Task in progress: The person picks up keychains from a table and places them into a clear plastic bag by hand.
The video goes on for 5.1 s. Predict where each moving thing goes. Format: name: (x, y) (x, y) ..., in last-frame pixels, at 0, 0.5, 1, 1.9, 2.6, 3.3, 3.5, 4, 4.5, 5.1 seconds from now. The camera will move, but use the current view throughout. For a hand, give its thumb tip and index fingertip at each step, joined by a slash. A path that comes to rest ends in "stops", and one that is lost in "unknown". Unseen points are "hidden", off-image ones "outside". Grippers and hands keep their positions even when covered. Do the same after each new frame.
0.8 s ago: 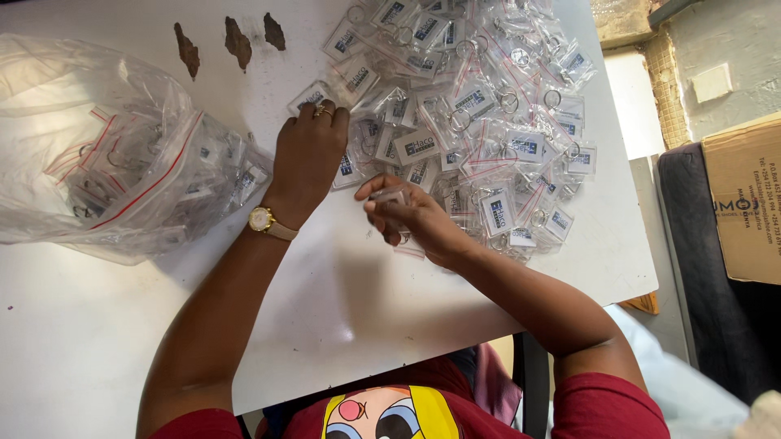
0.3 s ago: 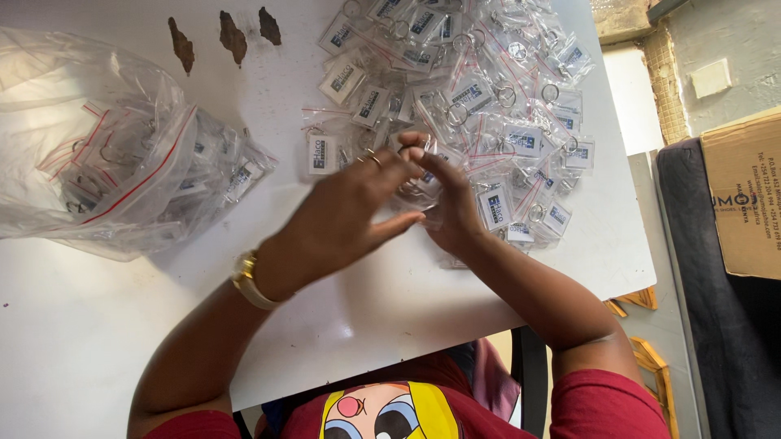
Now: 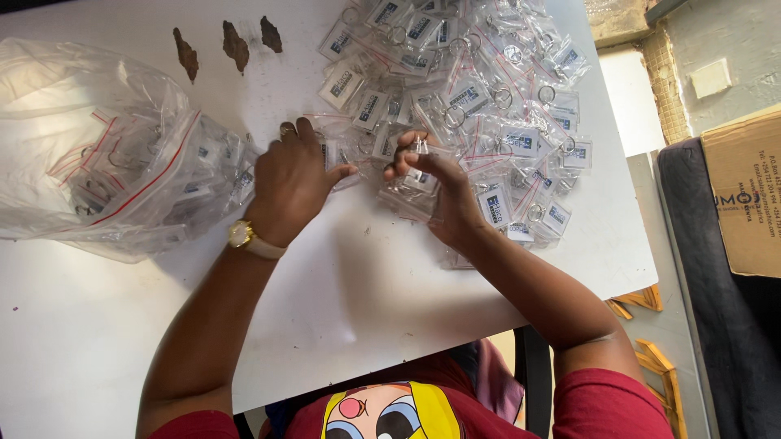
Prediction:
bunch of bagged keychains: (412, 183) (406, 202) (413, 187) (401, 204) (401, 209) (411, 190) (415, 188) (424, 176) (425, 168) (431, 167)
bagged logo keychain: (372, 107) (372, 107) (372, 107) (372, 107) (364, 119) (401, 172) hidden hidden hidden hidden
bagged logo keychain: (342, 84) (342, 84) (342, 84) (342, 84) (342, 84) (340, 96) (346, 99) (417, 153) hidden hidden
bagged logo keychain: hidden hidden hidden hidden hidden hidden hidden (352, 71) (347, 79) (423, 145)
left hand: (354, 169)/(307, 137) (334, 147)/(307, 115) (371, 148)/(331, 127) (399, 188)/(387, 142) (356, 115)/(356, 110) (345, 119)/(334, 75) (364, 123)/(339, 76) (343, 99)/(346, 64) (352, 108)/(337, 53) (363, 105)/(380, 64)
right hand: (410, 155)/(398, 137) (385, 171)/(375, 158) (412, 164)/(400, 159) (380, 174)/(368, 177) (382, 175)/(366, 168) (407, 177)/(391, 153) (398, 167)/(399, 154) (418, 167)/(390, 149) (409, 152)/(405, 129) (440, 147)/(407, 122)

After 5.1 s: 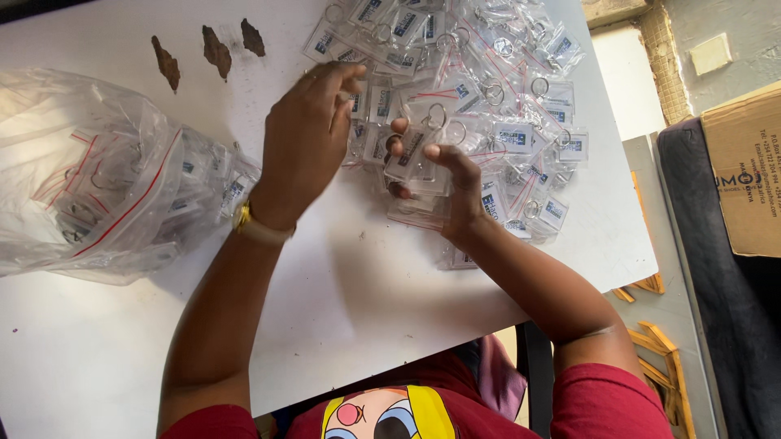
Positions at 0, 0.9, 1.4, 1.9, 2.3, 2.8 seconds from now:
bunch of bagged keychains: (421, 173) (436, 164) (461, 135) (473, 129) (477, 115) (495, 112)
bagged logo keychain: hidden hidden (405, 148) (398, 156) (379, 100) (481, 81)
left hand: (348, 112)/(363, 70) (428, 155)/(425, 135) (399, 130)/(369, 84) (410, 174)/(393, 142) (383, 117)/(373, 113) (390, 125)/(426, 92)
right hand: (429, 153)/(395, 127) (443, 136)/(420, 117) (468, 116)/(453, 79) (469, 110)/(448, 76) (437, 130)/(441, 92) (478, 113)/(475, 88)

